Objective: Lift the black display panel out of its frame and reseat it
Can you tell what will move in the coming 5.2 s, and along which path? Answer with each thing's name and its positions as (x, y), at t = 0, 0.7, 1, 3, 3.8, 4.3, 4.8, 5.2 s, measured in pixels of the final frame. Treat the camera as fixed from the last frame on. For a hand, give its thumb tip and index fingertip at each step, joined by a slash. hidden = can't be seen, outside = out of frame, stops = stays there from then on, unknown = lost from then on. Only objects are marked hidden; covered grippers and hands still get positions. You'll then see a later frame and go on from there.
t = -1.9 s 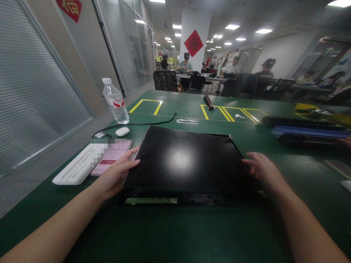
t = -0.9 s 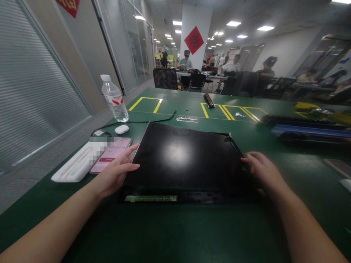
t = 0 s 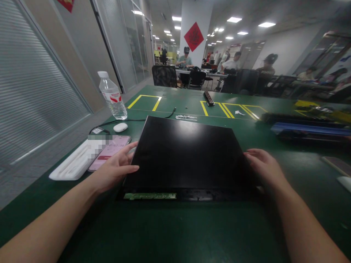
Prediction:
right hand: (244, 154)/(245, 152) (241, 159)/(241, 151) stops

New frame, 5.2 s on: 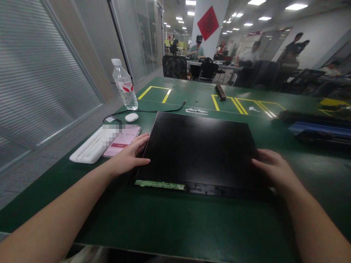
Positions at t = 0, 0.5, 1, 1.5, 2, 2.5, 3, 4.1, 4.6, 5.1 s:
left hand: (151, 161)/(155, 137) (151, 161)/(155, 140) (153, 158)/(154, 143) (153, 159)/(153, 142) (153, 158)/(153, 141) (152, 171)/(159, 149) (147, 174)/(161, 159) (148, 153)/(153, 143) (146, 152)/(153, 140) (146, 149)/(147, 137)
right hand: (251, 158)/(254, 153) (250, 159)/(252, 153) (249, 158)/(251, 153) (250, 158)/(250, 153) (247, 160)/(245, 154) (250, 160)/(247, 153) (250, 160)/(247, 153) (256, 161)/(253, 154) (256, 163)/(253, 154) (257, 163)/(252, 154)

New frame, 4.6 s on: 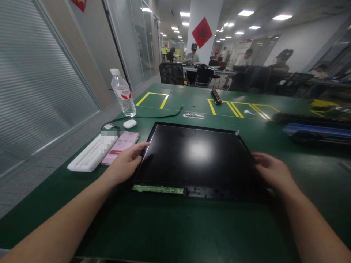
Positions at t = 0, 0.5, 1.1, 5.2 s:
left hand: (145, 158)/(152, 145) (144, 155)/(145, 143) (155, 159)/(154, 144) (155, 166)/(162, 159)

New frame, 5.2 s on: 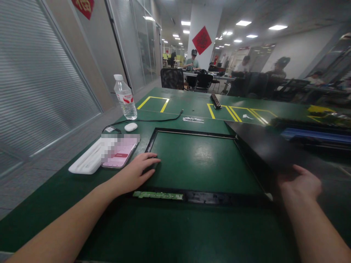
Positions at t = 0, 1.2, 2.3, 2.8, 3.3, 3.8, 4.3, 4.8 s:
black display panel: hidden (220, 150) (181, 150) (183, 151) (185, 153) (187, 154) (188, 155) (191, 156)
left hand: (155, 170)/(162, 162) (125, 134)/(148, 138) (123, 144)/(133, 128) (132, 147)/(141, 131) (137, 150)/(146, 135) (142, 152)/(151, 137) (142, 152)/(151, 137) (148, 154)/(155, 137)

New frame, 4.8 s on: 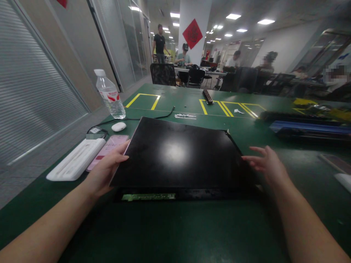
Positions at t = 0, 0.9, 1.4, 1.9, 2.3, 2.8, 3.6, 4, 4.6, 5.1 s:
black display panel: (183, 154) (186, 155) (187, 155) (187, 155) (187, 155) (187, 155) (187, 154) (187, 154) (189, 157) (189, 157)
left hand: (135, 155)/(143, 136) (138, 157)/(145, 139) (140, 159)/(141, 146) (140, 157)/(141, 145) (141, 158)/(142, 145) (141, 159)/(141, 145) (142, 158)/(141, 144) (141, 158)/(142, 146) (143, 162)/(143, 151) (142, 163)/(143, 153)
right hand: (263, 146)/(248, 147) (257, 147)/(247, 151) (251, 149)/(244, 152) (248, 150)/(243, 153) (247, 150)/(244, 153) (247, 153)/(246, 150) (243, 157)/(244, 151) stops

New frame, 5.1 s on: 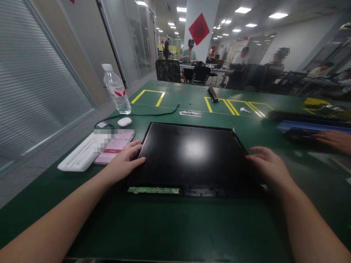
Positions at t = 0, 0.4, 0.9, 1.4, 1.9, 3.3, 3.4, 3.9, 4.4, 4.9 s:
left hand: (147, 158)/(147, 148) (148, 158)/(148, 149) (147, 158)/(147, 147) (146, 158)/(146, 147) (146, 158)/(146, 148) (141, 183)/(150, 170) (140, 182)/(150, 171) (140, 181)/(151, 171) (146, 161)/(147, 151) (141, 160)/(147, 153)
right hand: (248, 156)/(249, 151) (248, 156)/(249, 151) (247, 156)/(249, 152) (247, 156)/(249, 152) (248, 156)/(249, 152) (242, 159)/(237, 155) (242, 159)/(237, 155) (242, 159)/(237, 155) (247, 157)/(244, 154) (249, 160)/(244, 159)

